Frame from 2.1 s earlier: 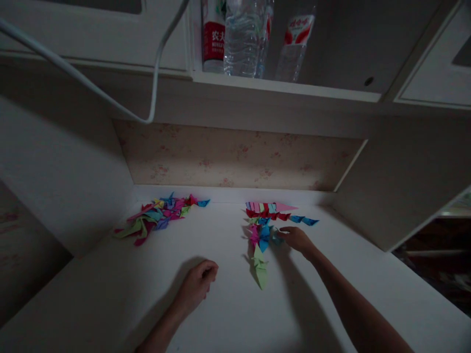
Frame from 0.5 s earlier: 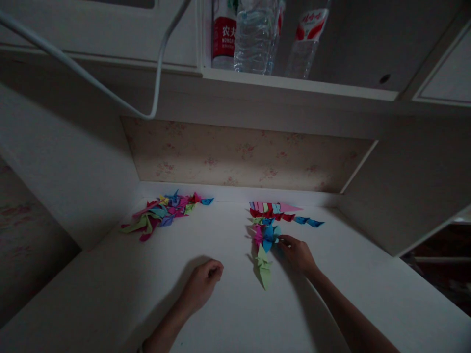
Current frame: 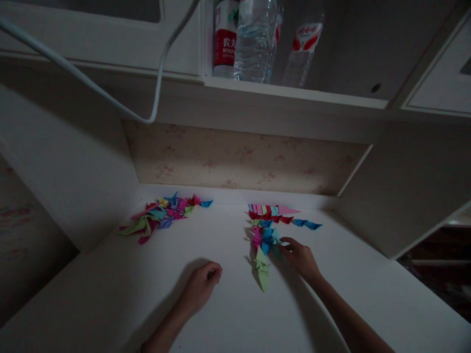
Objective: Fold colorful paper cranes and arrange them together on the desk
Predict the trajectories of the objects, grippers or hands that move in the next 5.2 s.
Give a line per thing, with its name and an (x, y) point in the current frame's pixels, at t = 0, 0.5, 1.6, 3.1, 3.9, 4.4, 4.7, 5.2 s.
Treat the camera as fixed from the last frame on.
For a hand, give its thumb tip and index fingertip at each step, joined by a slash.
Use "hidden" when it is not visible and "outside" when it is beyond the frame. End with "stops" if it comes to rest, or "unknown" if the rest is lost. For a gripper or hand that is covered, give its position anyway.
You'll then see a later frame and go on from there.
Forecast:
lavender paper crane: (166, 224) (166, 224) (166, 224) (176, 218) (233, 277) (239, 269) stops
left hand: (220, 271)/(223, 277) (219, 270)/(222, 276) (166, 231)/(167, 232) (171, 224)/(172, 224) (230, 268)/(228, 275) (235, 272)/(232, 282) (233, 271)/(230, 283) (231, 271)/(228, 283)
right hand: (281, 246)/(279, 242) (262, 269)/(258, 267) (220, 284)/(212, 287) (220, 288)/(212, 289) (237, 266)/(231, 267) (248, 261)/(245, 262) stops

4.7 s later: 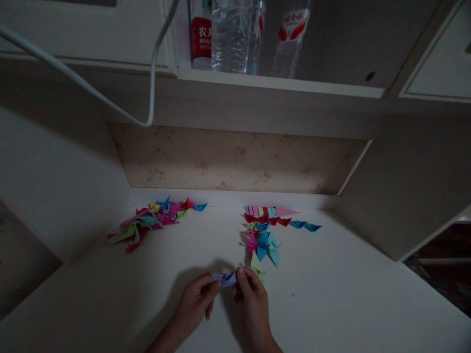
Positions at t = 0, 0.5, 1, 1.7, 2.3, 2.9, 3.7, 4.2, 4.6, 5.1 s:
lavender paper crane: (227, 278) (225, 279) (224, 277) (222, 279) (222, 283) (228, 285) (232, 225) (279, 221) (276, 226) (276, 227)
left hand: (222, 281)/(220, 294) (221, 281)/(218, 295) (219, 279)/(218, 283) (217, 283)/(217, 267) (216, 280)/(215, 270) (222, 285)/(219, 282) (223, 223)/(222, 226) (272, 220)/(271, 219) (273, 220)/(269, 217) (271, 221)/(267, 216)

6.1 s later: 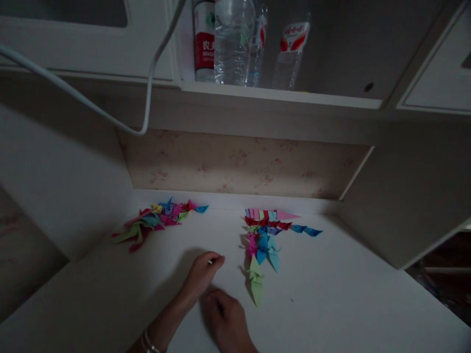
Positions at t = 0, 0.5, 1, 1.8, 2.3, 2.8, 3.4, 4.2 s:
small light green paper crane: (183, 216) (183, 216) (183, 216) (183, 216) (184, 219) (186, 216) (191, 264) (203, 271)
left hand: (224, 256)/(226, 264) (204, 290)/(208, 297) (195, 280)/(187, 295) (186, 272)/(184, 285) (187, 270)/(184, 286) (188, 269)/(183, 287) (180, 267)/(182, 257) (195, 277)/(197, 279)
right hand: (211, 298)/(204, 306) (210, 298)/(204, 305) (209, 281)/(204, 289) (183, 229)/(183, 222) (182, 230)/(180, 221) (188, 225)/(186, 219) (206, 272)/(186, 267) (208, 273)/(202, 271)

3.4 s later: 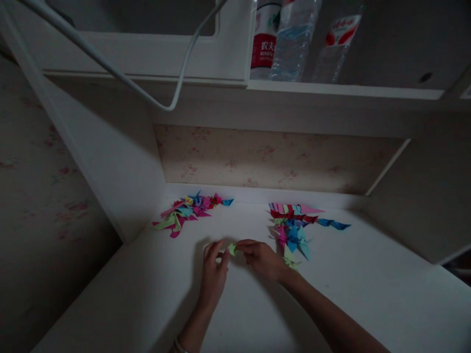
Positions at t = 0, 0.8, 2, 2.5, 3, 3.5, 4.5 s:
small light green paper crane: (232, 249) (243, 256) stops
left hand: (227, 250)/(226, 242) (241, 259)/(241, 261) (241, 259)/(241, 264) stops
right hand: (249, 256)/(231, 250) (252, 256)/(244, 255) (254, 254)/(250, 266) (257, 253)/(252, 263) (255, 254)/(252, 261) (255, 255)/(253, 265) (255, 256)/(251, 259)

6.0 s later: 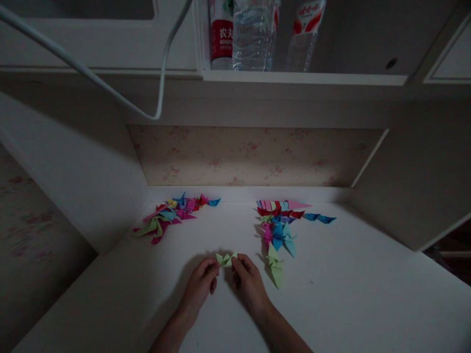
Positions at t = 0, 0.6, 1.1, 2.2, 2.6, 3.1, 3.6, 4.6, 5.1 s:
small light green paper crane: (226, 259) (226, 260) (226, 260) (265, 257) (315, 228) (301, 223) stops
left hand: (221, 263)/(220, 269) (221, 264)/(220, 270) (221, 263)/(220, 270) (220, 262)/(220, 267) (220, 263)/(221, 269) (221, 261)/(221, 268) (220, 261)/(221, 267) (221, 266)/(221, 273) (195, 228)/(198, 223)
right hand: (234, 256)/(232, 264) (234, 257)/(231, 264) (233, 257)/(232, 266) (274, 264)/(271, 265) (324, 231)/(321, 232) (312, 223)/(308, 224) (311, 223)/(308, 223) (229, 270)/(224, 273) (222, 277)/(218, 282)

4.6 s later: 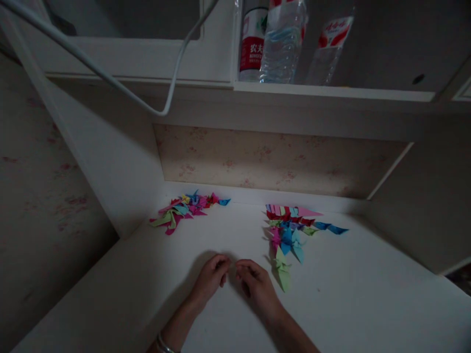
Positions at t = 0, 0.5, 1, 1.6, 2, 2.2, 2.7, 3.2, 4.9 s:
magenta paper crane: (196, 211) (196, 211) (200, 212) (239, 258) (240, 265) (239, 260) (235, 254) (241, 261) (251, 241)
left hand: (231, 262)/(231, 268) (207, 224)/(209, 220) (202, 215)/(205, 212) (237, 250)/(230, 242) (239, 257)/(235, 255) (233, 255)/(229, 258) (230, 255)/(233, 258) (236, 258)/(239, 264) (250, 243)/(249, 244)
right hand: (239, 265)/(234, 268) (231, 272)/(227, 276) (232, 271)/(228, 279) (248, 255)/(242, 248) (247, 256)/(241, 253) (249, 257)/(244, 250) (242, 270)/(238, 251) (253, 253)/(243, 247) (250, 257)/(242, 261)

